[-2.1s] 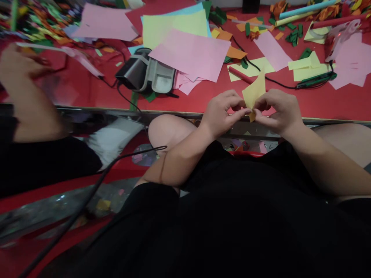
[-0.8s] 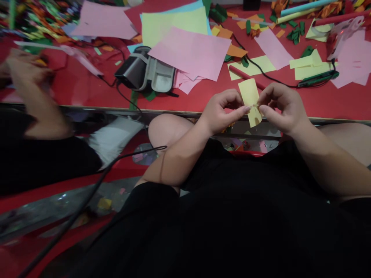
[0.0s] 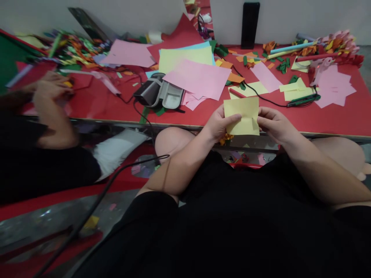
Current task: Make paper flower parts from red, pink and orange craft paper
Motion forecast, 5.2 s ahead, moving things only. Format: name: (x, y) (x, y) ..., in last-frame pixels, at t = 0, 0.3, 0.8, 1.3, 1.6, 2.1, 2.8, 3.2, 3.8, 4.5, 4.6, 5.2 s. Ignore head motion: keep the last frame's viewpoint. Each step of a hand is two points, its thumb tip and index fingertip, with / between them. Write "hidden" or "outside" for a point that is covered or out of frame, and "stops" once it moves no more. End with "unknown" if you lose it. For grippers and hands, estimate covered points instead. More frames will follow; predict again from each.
small yellow paper square: (242, 116) (242, 116) (228, 106) (233, 110) (238, 112) (232, 108) (240, 105) (241, 107) (244, 109) (242, 110) (242, 109) (256, 118)
left hand: (243, 115)/(239, 106) (242, 117)/(239, 107) (227, 105)/(226, 97) (236, 109)/(231, 103) (240, 111)/(234, 105) (238, 107)/(232, 102) (241, 101)/(238, 99) (241, 102)/(238, 103) (244, 105)/(242, 105) (244, 105)/(240, 105) (243, 104)/(240, 104) (247, 107)/(244, 103)
right hand: (252, 119)/(254, 119) (249, 120)/(252, 120) (265, 105)/(267, 108) (268, 106)/(268, 107) (273, 104)/(273, 104) (265, 113)/(264, 110) (249, 134)/(245, 134) (262, 119)/(253, 118) (264, 120)/(264, 118) (266, 118)/(267, 120) (262, 116)/(265, 116) (260, 118)/(258, 112)

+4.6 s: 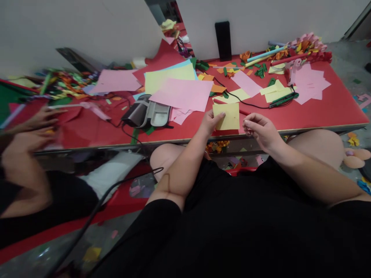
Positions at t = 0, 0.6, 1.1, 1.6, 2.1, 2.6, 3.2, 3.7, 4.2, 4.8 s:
small yellow paper square: (227, 117) (239, 124) (235, 130) (234, 131) stops
left hand: (226, 112)/(225, 112) (225, 115)/(224, 112) (219, 120)/(225, 121) (220, 124)/(215, 123) (220, 126)/(215, 123) (219, 126)/(215, 124) (216, 122)/(212, 121) (208, 126)/(209, 119) (210, 123)/(209, 120) (213, 135)/(216, 114)
right hand: (241, 121)/(246, 121) (242, 123)/(241, 117) (237, 128)/(236, 122) (236, 129)/(235, 123) stops

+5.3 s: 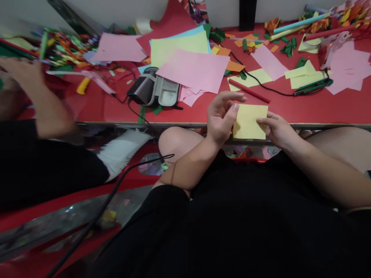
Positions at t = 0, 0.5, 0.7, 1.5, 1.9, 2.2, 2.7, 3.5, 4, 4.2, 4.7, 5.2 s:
small yellow paper square: (250, 122) (250, 122) (250, 122) (260, 123) (258, 107) (253, 111) (240, 100) (240, 100) (240, 100) (234, 105) (276, 76) (268, 45)
red rolled paper tube: (249, 91) (249, 91) (249, 91) (249, 91) (249, 91) (249, 91) (253, 88) (259, 91) (326, 53) stops
large pink paper sheet: (195, 70) (195, 70) (195, 70) (195, 70) (195, 70) (195, 70) (197, 66) (200, 76) (197, 77) (199, 76) (203, 84) (211, 85)
left hand: (237, 106)/(242, 97) (228, 93)/(228, 102) (226, 91)/(224, 104) (231, 91)/(228, 96) (247, 108)/(246, 100) (249, 118)/(246, 105) (227, 96)/(221, 82) (222, 96)/(220, 85) (214, 81)/(210, 77) (216, 81)/(213, 79) (218, 82)/(219, 89) (239, 111)/(239, 105)
right hand: (254, 120)/(254, 113) (254, 120)/(254, 114) (255, 120)/(255, 116) (259, 117)/(259, 116) (259, 106)/(261, 102) (265, 97)/(265, 95) (258, 101)/(259, 93) (265, 99)/(265, 99) (253, 104)/(254, 86) (240, 128)/(234, 116) (277, 79)/(282, 78) (256, 113)/(255, 109)

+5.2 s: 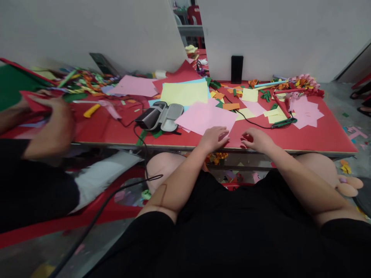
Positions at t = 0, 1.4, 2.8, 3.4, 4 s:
large pink paper sheet: (208, 120) (227, 134) (232, 139) (239, 134) (235, 130)
green utility knife: (284, 123) (278, 123) (275, 120) stops
left hand: (229, 139)/(230, 133) (233, 146)/(236, 137) (224, 158)/(234, 138) (233, 156)/(235, 132) (231, 147)/(230, 127)
right hand: (243, 140)/(242, 137) (283, 125)/(279, 121) (252, 138)/(259, 130) (259, 122)/(261, 120) (240, 141)/(237, 142)

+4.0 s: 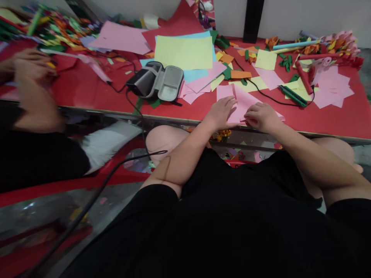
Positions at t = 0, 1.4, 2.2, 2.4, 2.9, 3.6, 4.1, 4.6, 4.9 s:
left hand: (238, 125)/(238, 102) (239, 124)/(243, 116) (240, 124)/(242, 120) (239, 124)/(241, 121) (238, 128)/(241, 117) (238, 124)/(239, 120) stops
right hand: (248, 119)/(244, 119) (247, 134)/(238, 117) (253, 136)/(253, 112) (253, 138)/(251, 115) (252, 138)/(251, 118) (252, 137)/(249, 119) (251, 137)/(247, 119) (251, 138)/(253, 115) (253, 139)/(256, 117)

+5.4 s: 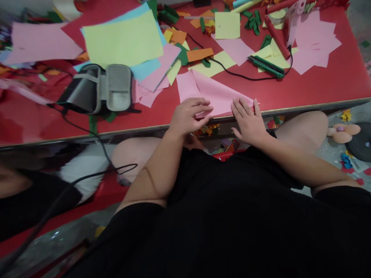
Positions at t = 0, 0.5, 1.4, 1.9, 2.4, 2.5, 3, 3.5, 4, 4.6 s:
left hand: (211, 116)/(213, 110) (211, 116)/(213, 111) (210, 116)/(214, 111) (210, 116)/(214, 110) (210, 116)/(214, 111) (210, 116)/(214, 110) (209, 116)/(214, 111) (208, 116)/(214, 112) (208, 116)/(214, 113) (212, 108)/(213, 108)

